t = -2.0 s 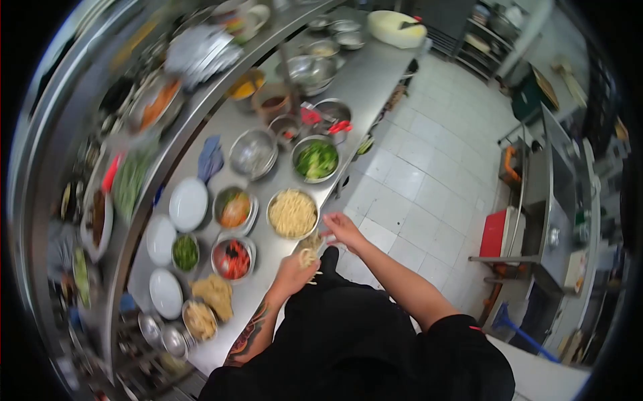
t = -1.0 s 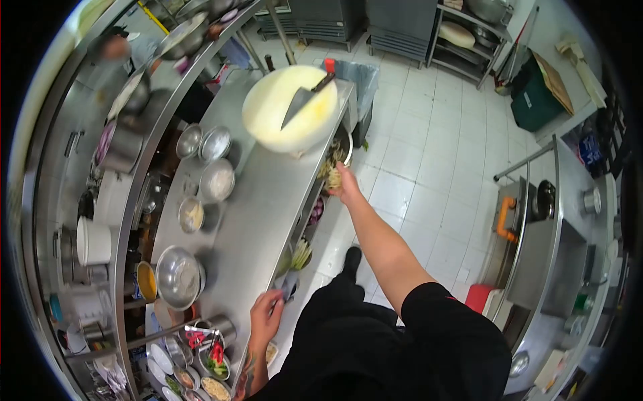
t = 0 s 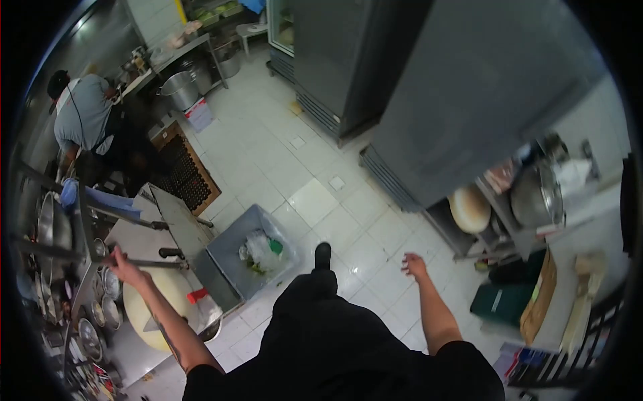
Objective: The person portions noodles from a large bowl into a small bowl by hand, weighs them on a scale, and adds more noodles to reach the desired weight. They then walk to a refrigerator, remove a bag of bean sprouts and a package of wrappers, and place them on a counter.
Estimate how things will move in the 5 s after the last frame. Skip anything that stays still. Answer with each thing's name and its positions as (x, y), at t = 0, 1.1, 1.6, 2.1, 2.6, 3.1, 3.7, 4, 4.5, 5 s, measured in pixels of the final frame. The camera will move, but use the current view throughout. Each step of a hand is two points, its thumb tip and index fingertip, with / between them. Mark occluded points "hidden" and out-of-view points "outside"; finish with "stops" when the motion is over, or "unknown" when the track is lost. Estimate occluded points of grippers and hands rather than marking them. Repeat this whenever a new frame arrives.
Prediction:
glass refrigerator door: (282, 24) (282, 24) outside outside outside outside stops
left hand: (114, 245)/(112, 246) (210, 202)/(204, 208) (166, 76)/(164, 74) outside outside outside outside outside outside outside
right hand: (405, 257)/(403, 257) outside outside outside outside outside outside outside outside outside

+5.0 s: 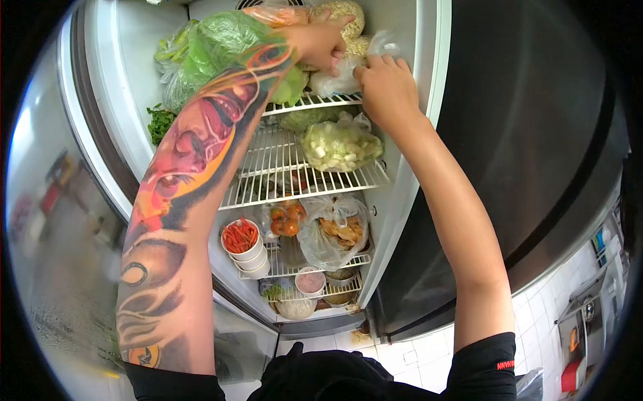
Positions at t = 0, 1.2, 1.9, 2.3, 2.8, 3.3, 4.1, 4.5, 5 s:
translucent white plastic bag: (344, 76) (331, 91) (329, 88) (346, 87) (339, 91) (341, 92) (338, 89) (353, 86) (360, 90)
left hand: (332, 64)/(325, 55) (335, 70)/(336, 54) (312, 61)/(327, 52) (322, 47)/(327, 46) (308, 73)/(319, 75) (299, 77)/(303, 74) (308, 82)/(299, 75) (311, 79)/(304, 72) (320, 91)/(328, 76)
right hand: (373, 84)/(363, 75) (348, 86)/(355, 82) (325, 97)/(327, 78) (367, 121)/(388, 106) (351, 71)/(339, 64) (336, 71)/(347, 63) (347, 62)/(346, 60) (356, 45)/(368, 45) (391, 2)/(399, 2)

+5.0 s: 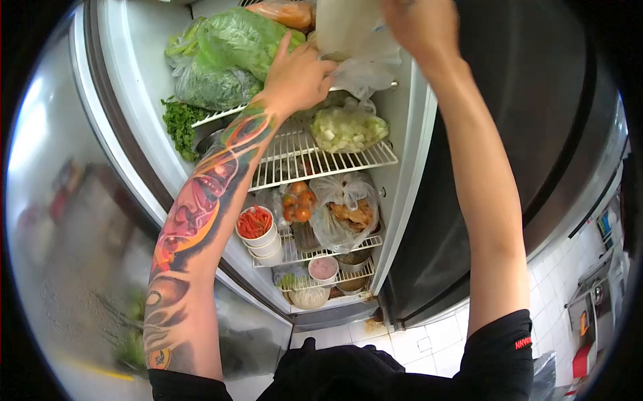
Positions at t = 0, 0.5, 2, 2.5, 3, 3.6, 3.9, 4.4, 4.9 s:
glass refrigerator door: (85, 236) (85, 236) (85, 236) (85, 236) (85, 236) (159, 318) (237, 324) outside (315, 391)
flat package of white wrappers: (347, 26) (292, 141) (303, 154) (303, 154) (284, 161) (370, 195) (443, 378) outside hidden
left hand: (328, 75)/(334, 62) (315, 72)/(317, 57) (345, 61)/(351, 60) (348, 64)/(356, 59) (281, 254)/(282, 250) outside outside outside outside
right hand: outside (328, 131)/(315, 121) (361, 128)/(365, 103) (364, 136)/(369, 117) (306, 186)/(287, 154) (407, 207)/(408, 201) (445, 379)/(445, 373) unknown

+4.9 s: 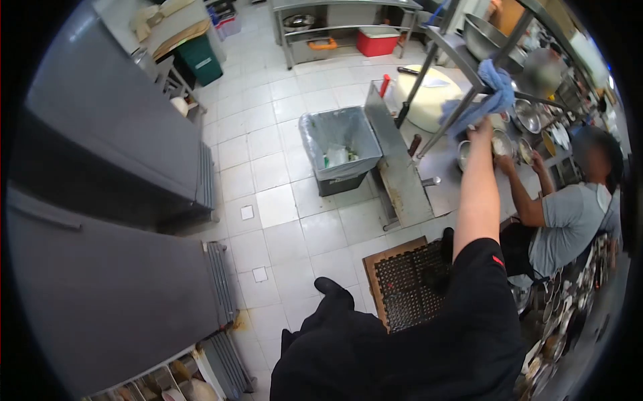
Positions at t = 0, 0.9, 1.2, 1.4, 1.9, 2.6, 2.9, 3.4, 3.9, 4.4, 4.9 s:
handful of pale sprout-like shreds: hidden hidden hidden hidden hidden hidden hidden hidden hidden (153, 383) (202, 343)
left hand: (287, 355)/(281, 353) outside outside outside outside outside outside outside outside outside outside
right hand: (483, 109)/(477, 108) (238, 361)/(236, 359) outside/(206, 400) outside (154, 378)/(149, 377) (157, 378)/(152, 375) (157, 379)/(151, 375) (162, 360)/(159, 356) (147, 373)/(141, 367) (149, 385)/(147, 382) (199, 345)/(194, 339)

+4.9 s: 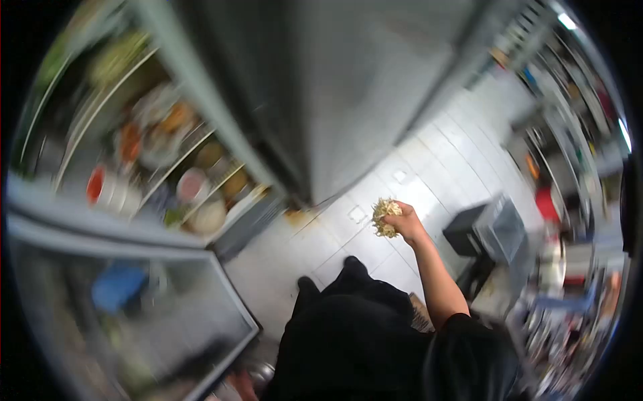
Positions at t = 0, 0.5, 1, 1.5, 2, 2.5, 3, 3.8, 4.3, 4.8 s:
handful of pale sprout-like shreds: (386, 218) (493, 233) (515, 234) (504, 228) (534, 221) (549, 232) (576, 231) (575, 223) (568, 231) (552, 214)
small steel bowl: hidden hidden (589, 206) (589, 206) (589, 206) (589, 206) (589, 206) (580, 184) (590, 195) (617, 219)
left hand: (236, 363)/(231, 360) (356, 249)/(350, 247) (420, 168)/(414, 166) (473, 125)/(472, 125) (532, 129)/(529, 131) (570, 164)/(570, 166) (588, 196)/(589, 197) (584, 182)/(581, 177) (590, 193)/(592, 193) unknown
right hand: (382, 216)/(380, 206) (511, 228)/(514, 224) (531, 220)/(533, 221) (522, 217)/(523, 219) (549, 208)/(549, 210) (563, 221)/(562, 224) (586, 220)/(586, 222) (585, 216)/(584, 219) (580, 223)/(580, 228) (565, 213)/(564, 218)

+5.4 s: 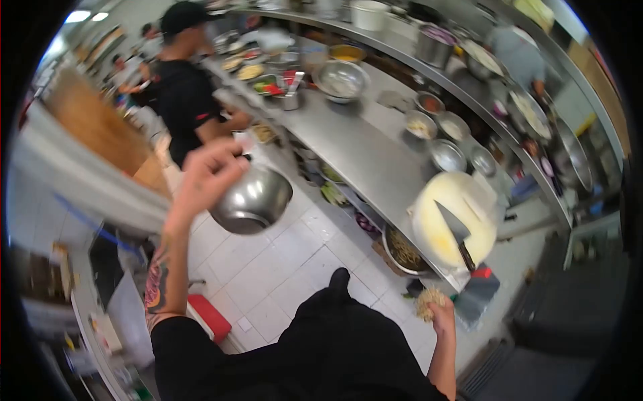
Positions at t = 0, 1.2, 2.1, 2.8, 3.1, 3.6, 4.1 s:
flat package of white wrappers: (481, 192) (481, 192) (488, 195) (481, 208) (481, 210) (480, 211) (491, 224)
handful of pale sprout-like shreds: (432, 304) (391, 175) stops
small steel bowl: (251, 198) (393, 175) stops
small shallow steel bowl: (482, 161) (482, 161) (482, 161) (451, 150) (434, 145) (399, 136) (428, 142)
left hand: (239, 166)/(239, 143) (385, 193)/(388, 189) (497, 217)/(494, 212) (478, 173)/(479, 168) (475, 162)/(474, 157) (392, 150)/(393, 146) (493, 223)/(491, 223)
right hand: (428, 302)/(429, 291) (415, 175)/(415, 168) (499, 240)/(495, 238) (489, 235)/(487, 238) (489, 237)/(489, 240) (489, 233)/(487, 236) (498, 248)/(497, 253)

